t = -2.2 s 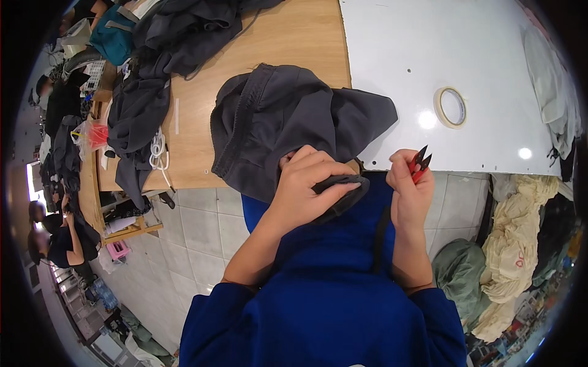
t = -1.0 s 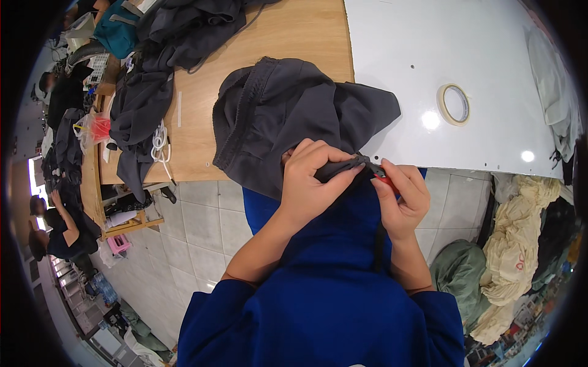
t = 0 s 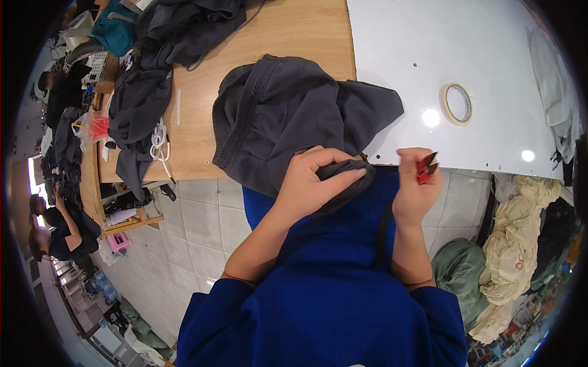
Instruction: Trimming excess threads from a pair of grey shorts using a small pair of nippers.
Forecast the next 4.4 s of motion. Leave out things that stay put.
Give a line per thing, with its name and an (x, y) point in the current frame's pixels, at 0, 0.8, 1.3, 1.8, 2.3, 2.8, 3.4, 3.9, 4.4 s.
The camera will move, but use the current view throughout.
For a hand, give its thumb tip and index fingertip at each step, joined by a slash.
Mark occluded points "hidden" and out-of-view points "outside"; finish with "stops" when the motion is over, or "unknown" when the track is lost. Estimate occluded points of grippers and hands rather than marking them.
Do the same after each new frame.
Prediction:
grey shorts: (292, 117) (294, 111) (306, 118) (311, 113) (321, 118) (318, 117) (322, 120) (315, 115) (318, 112)
red thread nippers: (424, 170) (409, 164) (440, 154) (446, 150) (442, 153) (403, 158) (358, 171) (379, 158) (376, 168)
left hand: (356, 177)/(354, 169) (317, 153)/(324, 133) (355, 172)/(350, 165) (310, 150)/(308, 128) (255, 126)/(252, 116) (329, 163)/(329, 151) (270, 95)/(298, 98) (293, 133)/(312, 128) (295, 145)/(311, 119)
right hand: (402, 152)/(399, 154) (381, 163)/(384, 154) (417, 150)/(416, 144) (434, 145)/(430, 139) (443, 140)/(433, 132) (394, 144)/(382, 128) (350, 171)/(342, 156) (364, 169)/(377, 132) (358, 173)/(367, 144)

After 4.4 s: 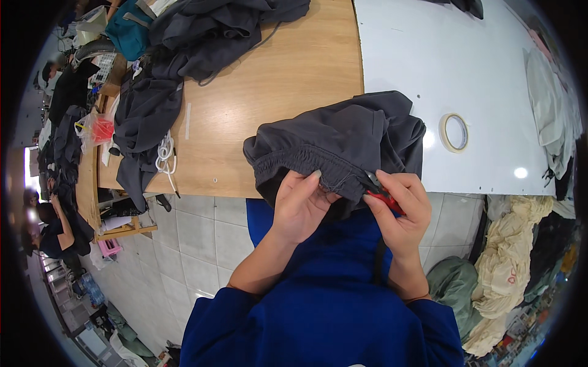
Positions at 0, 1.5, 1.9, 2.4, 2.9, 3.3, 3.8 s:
left hand: (312, 172)/(328, 149) (317, 179)/(328, 151) (318, 181)/(332, 155) (330, 191)/(332, 153) (339, 194)/(332, 152) (342, 194)/(336, 155) (344, 195)/(338, 154)
right hand: (367, 199)/(378, 175) (373, 203)/(382, 183) (373, 205)/(381, 184) (372, 211)/(380, 192) (371, 209)/(378, 188) (376, 203)/(382, 183) (375, 201)/(379, 181)

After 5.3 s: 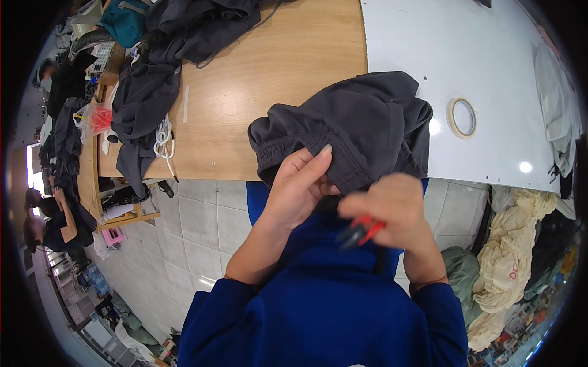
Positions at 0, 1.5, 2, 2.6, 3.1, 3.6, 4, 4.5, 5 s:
red thread nippers: (362, 229) (365, 220) (389, 182) (380, 183) (389, 191) (405, 192) (361, 239) (375, 189) (406, 153)
left hand: (316, 145)/(338, 149) (336, 157)/(343, 142) (339, 163)/(338, 141) (338, 168)/(335, 148) (340, 169)/(335, 146) (344, 171)/(341, 149) (332, 159)/(342, 146) (319, 152)/(332, 156) (344, 190)/(354, 159)
right hand: (355, 223)/(347, 217) (349, 197)/(349, 182) (372, 197)/(392, 162) (375, 194)/(385, 171) (382, 203)/(392, 177) (386, 204)/(404, 175) (354, 218)/(349, 204) (359, 184)/(369, 156) (384, 159)/(377, 163)

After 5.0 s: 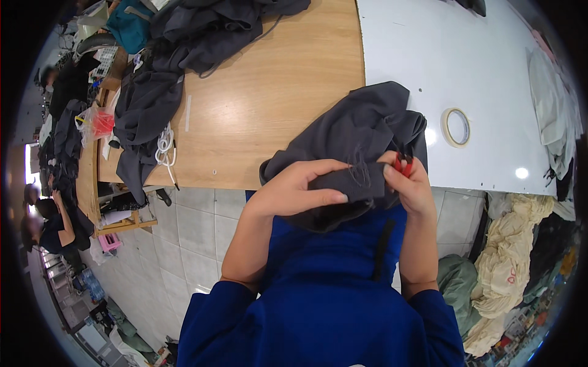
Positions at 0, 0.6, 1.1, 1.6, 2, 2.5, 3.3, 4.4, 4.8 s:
grey shorts: (354, 147) (370, 139) (361, 145) (364, 150) stops
red thread nippers: (402, 163) (395, 173) (412, 212) (419, 199) (387, 210) (468, 169) (365, 199) stops
left hand: (344, 199)/(353, 169) (359, 200)/(357, 185) (346, 188)/(343, 176) (332, 188)/(341, 182) (335, 195)/(345, 186) (308, 168)/(325, 150) (330, 169)/(338, 169) (335, 171)/(344, 170) (337, 171)/(346, 170)
right hand: (381, 170)/(374, 174) (371, 168)/(368, 167) (384, 204)/(387, 207) (423, 200)/(409, 179) (353, 218)/(366, 192) (463, 167)/(468, 165) (361, 209)/(367, 184) stops

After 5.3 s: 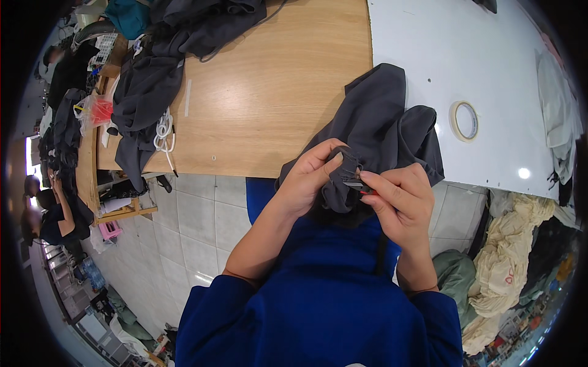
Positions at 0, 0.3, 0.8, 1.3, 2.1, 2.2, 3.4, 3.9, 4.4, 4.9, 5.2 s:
red thread nippers: (365, 187) (382, 188) (402, 162) (392, 162) (381, 194) (381, 194) (386, 193) (393, 182) (431, 166) (386, 199) (385, 197)
left hand: (339, 156)/(349, 155) (341, 157)/(352, 156) (342, 159)/(351, 162) (341, 150)/(354, 154) (342, 161)/(350, 162) (342, 161)/(350, 162) (345, 166)/(351, 160) (347, 164)/(356, 157) (335, 159)/(342, 149) (343, 175)/(341, 165) (344, 176)/(343, 166)
right hand: (363, 199)/(365, 176) (365, 202)/(374, 172) (378, 178)/(401, 117) (389, 179)/(388, 141) (379, 206)/(382, 186) (379, 206)/(382, 185) (381, 204)/(388, 183) (369, 188)/(378, 160) (419, 166)/(419, 155) (375, 210)/(384, 181) (371, 206)/(382, 177)

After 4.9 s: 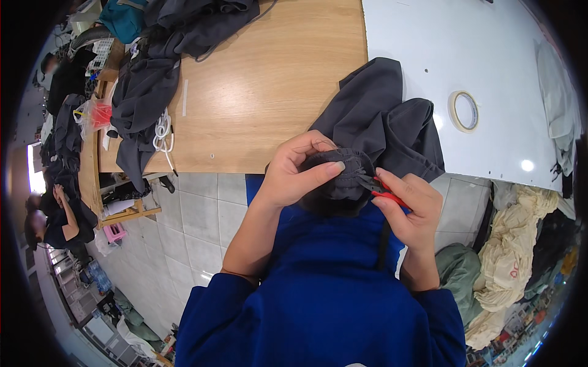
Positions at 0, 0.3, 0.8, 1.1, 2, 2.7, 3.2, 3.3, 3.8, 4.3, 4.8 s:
red thread nippers: (383, 191) (382, 189) (388, 181) (399, 160) (377, 182) (382, 185) (383, 179) (390, 171) (409, 194) (377, 180) (375, 178)
left hand: (338, 167)/(336, 158) (339, 168)/(337, 159) (338, 167)/(339, 160) (340, 172)/(350, 172) (335, 150)/(341, 153) (337, 155)/(343, 160) (344, 156)/(350, 165) (344, 155)/(350, 166) (337, 155)/(341, 162) (337, 147)/(347, 160) unknown
right hand: (373, 203)/(380, 173) (368, 199)/(378, 169) (366, 194)/(379, 162) (370, 157)/(374, 146) (367, 194)/(371, 161) (369, 195)/(375, 163) (356, 182)/(358, 158) (361, 176)/(362, 166) (401, 205)/(400, 175) (367, 193)/(376, 167) (362, 188)/(373, 162)

